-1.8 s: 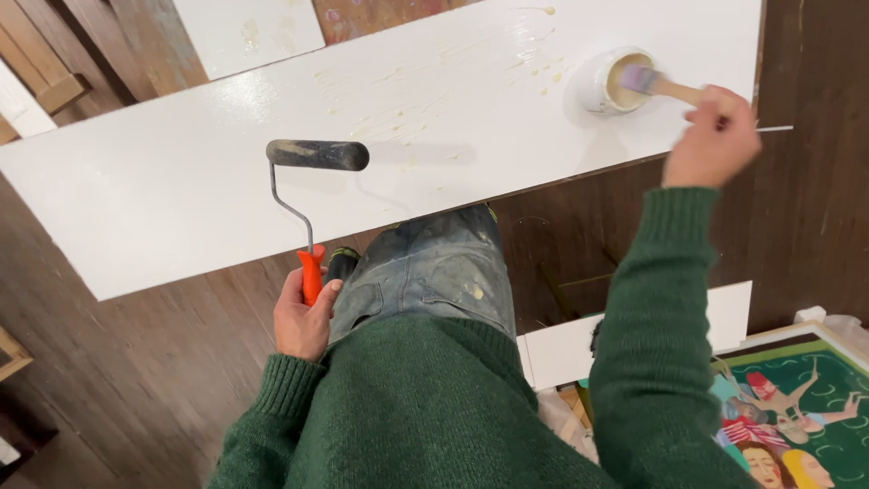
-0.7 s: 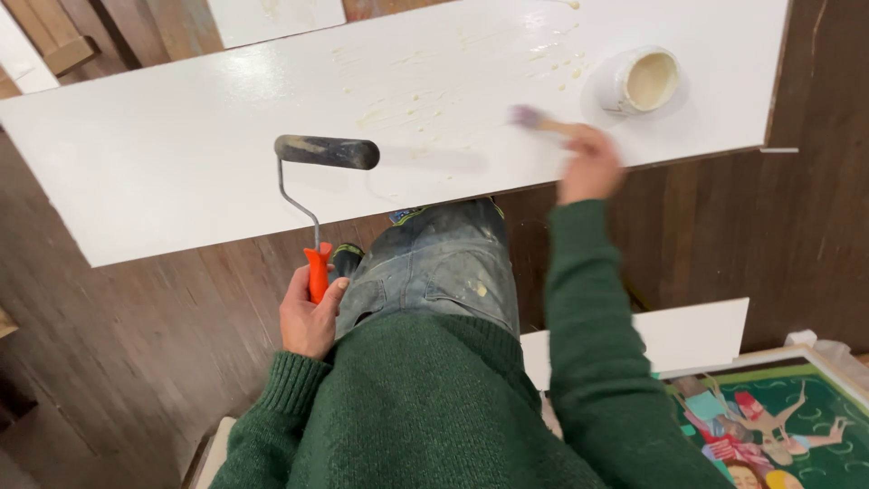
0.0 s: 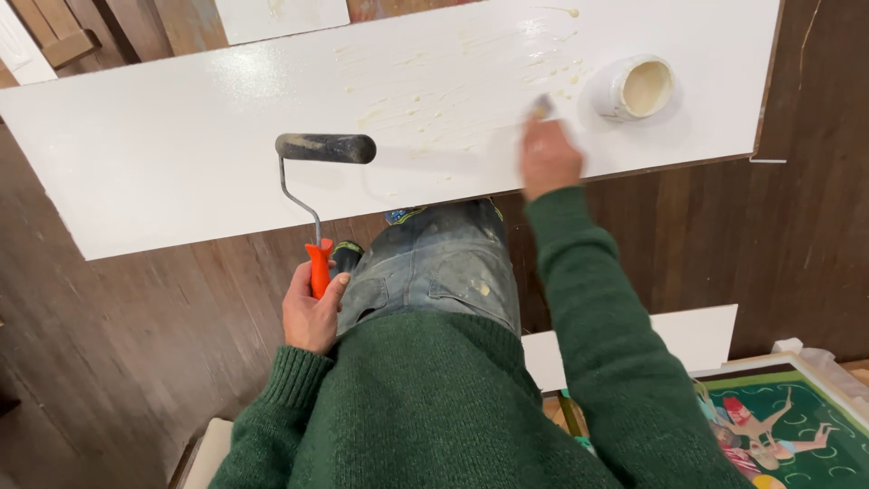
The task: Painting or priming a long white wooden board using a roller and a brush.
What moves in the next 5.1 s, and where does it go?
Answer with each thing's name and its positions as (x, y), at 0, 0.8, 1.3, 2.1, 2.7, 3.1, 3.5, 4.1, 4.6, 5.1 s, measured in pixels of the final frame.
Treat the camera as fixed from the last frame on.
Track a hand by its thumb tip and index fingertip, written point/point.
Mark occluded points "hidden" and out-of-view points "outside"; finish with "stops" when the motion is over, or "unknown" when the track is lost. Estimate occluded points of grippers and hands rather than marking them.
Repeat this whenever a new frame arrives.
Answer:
paint roller with black foam head and orange handle: (324, 148) (312, 137) (289, 149) (272, 164) (285, 152) (299, 143) (298, 138) (299, 128) (315, 108) (317, 108)
small paintbrush with wooden handle: (542, 110) (582, 130) (605, 142) (635, 101) (583, 137) (586, 151) (452, 191) (498, 153) (688, 111) (719, 72)
left hand: (345, 275)/(331, 263) (335, 271)/(323, 260) (332, 274)/(320, 263) (336, 279)/(324, 272) (332, 279)/(319, 271) (336, 276)/(321, 263) (333, 276)/(318, 260) (324, 266)/(311, 251) (329, 247)/(318, 235) (335, 247)/(321, 225)
right hand: (530, 125)/(531, 126) (581, 140)/(587, 129) (616, 145)/(622, 136) (674, 112)/(667, 106) (612, 144)/(607, 139) (605, 159)/(601, 151) (470, 196)/(473, 198) (500, 177)/(499, 172) (715, 131)/(714, 123) (757, 95)/(751, 88)

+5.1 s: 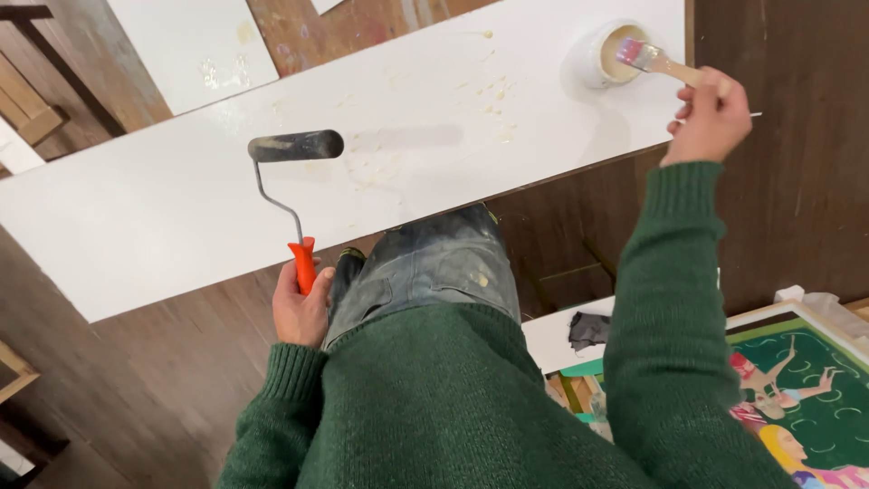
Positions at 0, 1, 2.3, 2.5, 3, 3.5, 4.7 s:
paint roller with black foam head and orange handle: (296, 147) (310, 148) (310, 151) (315, 152) (325, 159) (316, 166) (310, 161)
small paintbrush with wooden handle: (663, 65) (429, 196) (679, 65) (664, 51) (512, 157) (553, 155) (495, 172)
left hand: (329, 271)/(314, 253) (335, 275)/(322, 264) (338, 274)/(325, 263) (340, 276)/(325, 263) (345, 280)/(331, 270) (342, 286)/(328, 275) (337, 284)/(325, 274)
right hand: (700, 83)/(693, 76) (437, 207)/(443, 209) (715, 72)/(714, 65) (700, 54)/(697, 48) (546, 164)/(542, 155) (559, 163)/(556, 153) (518, 182)/(516, 171)

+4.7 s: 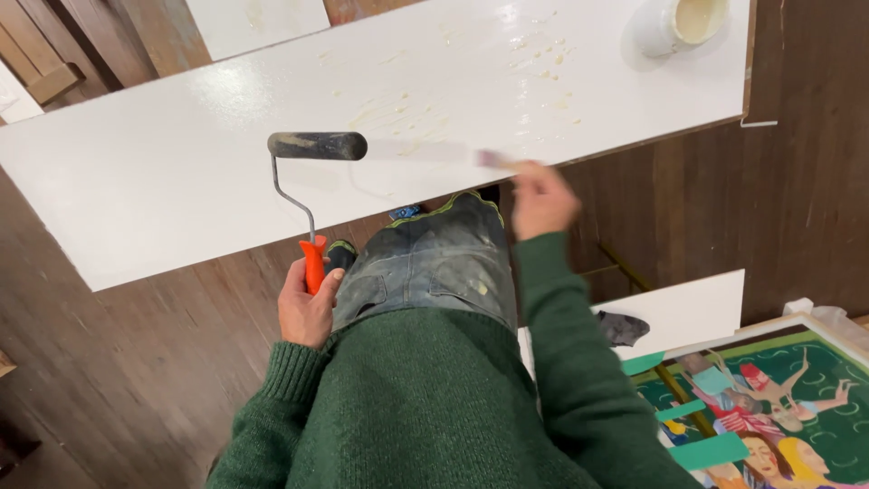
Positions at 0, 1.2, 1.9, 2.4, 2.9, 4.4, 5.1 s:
paint roller with black foam head and orange handle: (316, 145) (322, 134) (306, 145) (300, 145) (292, 145) (271, 149) (266, 151)
small paintbrush with wooden handle: (505, 164) (703, 39) (439, 176) (388, 201) (487, 179) (366, 184) (404, 137)
left hand: (340, 272)/(327, 262) (342, 261)/(329, 251) (333, 270)/(320, 261) (327, 270)/(314, 260) (321, 270)/(310, 261) (311, 273)/(299, 263) (312, 271)/(300, 262)
right hand: (528, 175)/(527, 163) (740, 49)/(739, 36) (470, 181)/(467, 172) (398, 218)/(394, 205) (490, 199)/(489, 182) (385, 191)/(383, 180) (415, 147)/(412, 132)

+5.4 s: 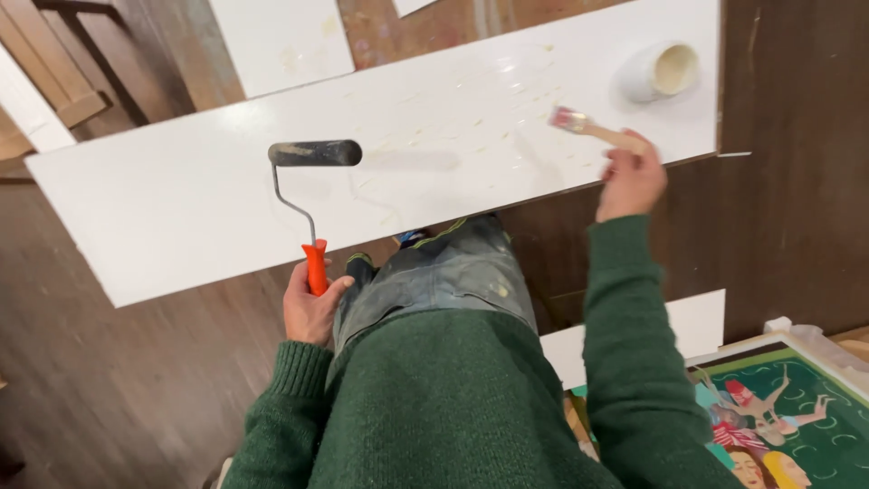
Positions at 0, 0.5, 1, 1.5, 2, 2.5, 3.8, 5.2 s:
paint roller with black foam head and orange handle: (315, 153) (333, 160) (328, 163) (324, 159) (260, 177) (224, 216) (288, 167) (361, 111)
small paintbrush with wooden handle: (595, 129) (655, 101) (546, 88) stops
left hand: (350, 281)/(326, 263) (363, 284)/(341, 269) (367, 284)/(345, 263) (358, 288)/(346, 267) (300, 345)/(292, 332) (306, 381)/(296, 379) (352, 394)/(340, 393) (359, 383)/(349, 384)
right hand: (618, 153)/(622, 134) (680, 125)/(681, 109) (598, 152)/(623, 138) (335, 263)/(331, 268) (332, 212)/(343, 205) (286, 203)/(291, 188) (349, 151)/(356, 135) (416, 82)/(428, 67)

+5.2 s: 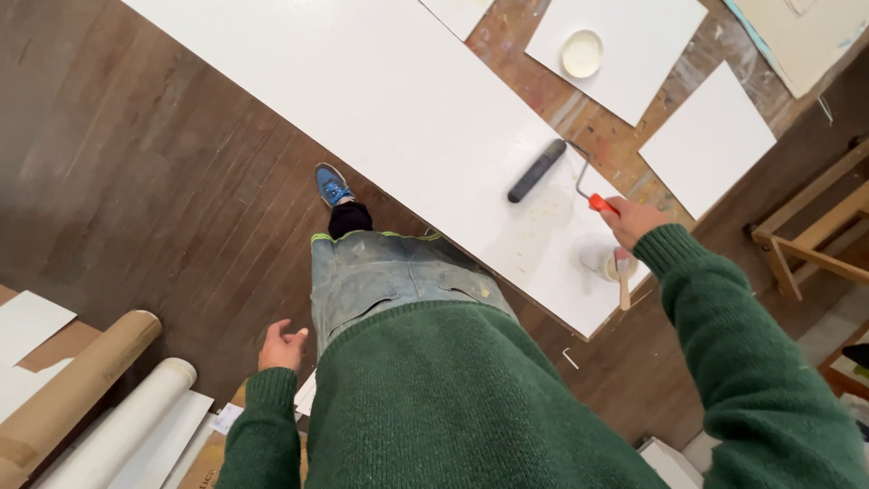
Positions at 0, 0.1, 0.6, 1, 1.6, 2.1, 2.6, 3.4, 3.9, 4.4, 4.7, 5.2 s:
paint roller with black foam head and orange handle: (538, 171) (543, 176) (416, 66) (428, 77) (475, 165) (338, 78) (484, 195) (409, 147) (464, 209) (372, 107) (257, 25) (434, 146)
left hand: (305, 332)/(286, 323) (305, 331)/(286, 323) (289, 349)/(271, 342) (286, 334)/(269, 326) (286, 331)/(269, 322) (275, 332)/(256, 326) (294, 326)/(274, 320) (283, 321)/(266, 313) (284, 318)/(267, 307) (298, 353)/(280, 350) (297, 358)/(279, 356) (292, 322)/(274, 317)
right hand: (603, 208)/(606, 201) (609, 214)/(612, 207) (488, 91)/(498, 95) (492, 117)/(502, 117) (542, 201)/(547, 194) (406, 127)/(416, 122) (544, 241)/(549, 230) (470, 199)/(479, 189) (520, 259)/(528, 248) (437, 149)/(448, 140) (333, 71)/(353, 70) (497, 191)/(504, 178)

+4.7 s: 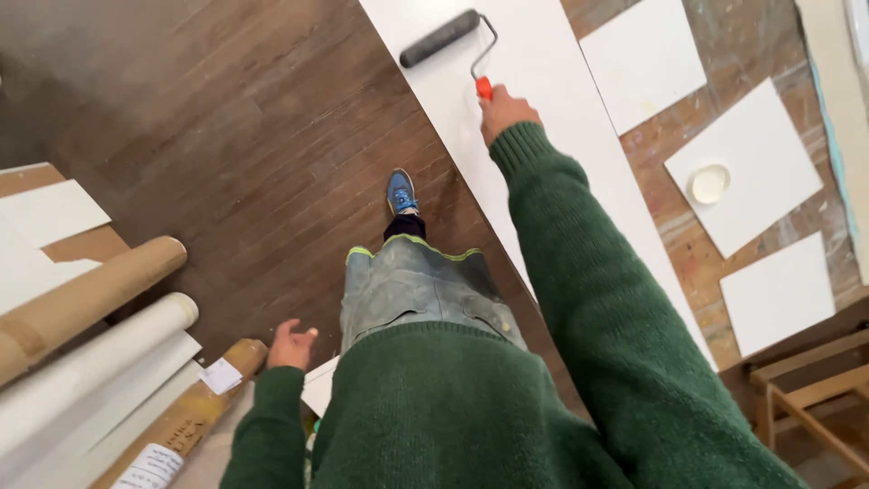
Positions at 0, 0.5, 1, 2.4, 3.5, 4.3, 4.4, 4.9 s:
paint roller with black foam head and orange handle: (440, 39) (534, 202) (588, 246) (615, 249) outside (606, 146) (619, 181) (623, 201)
left hand: (318, 333)/(301, 323) (331, 300)/(315, 287) (322, 295)/(306, 281) (340, 282)/(327, 269) (326, 289)/(319, 288) (349, 262)/(342, 253) (355, 259)/(348, 250) (355, 287)/(347, 277)
right hand: (486, 105)/(500, 110) (576, 268)/(585, 258) (628, 312)/(636, 307) (657, 315)/(667, 309) outside (653, 203)/(659, 202) (667, 237)/(673, 235) (672, 246)/(676, 256)

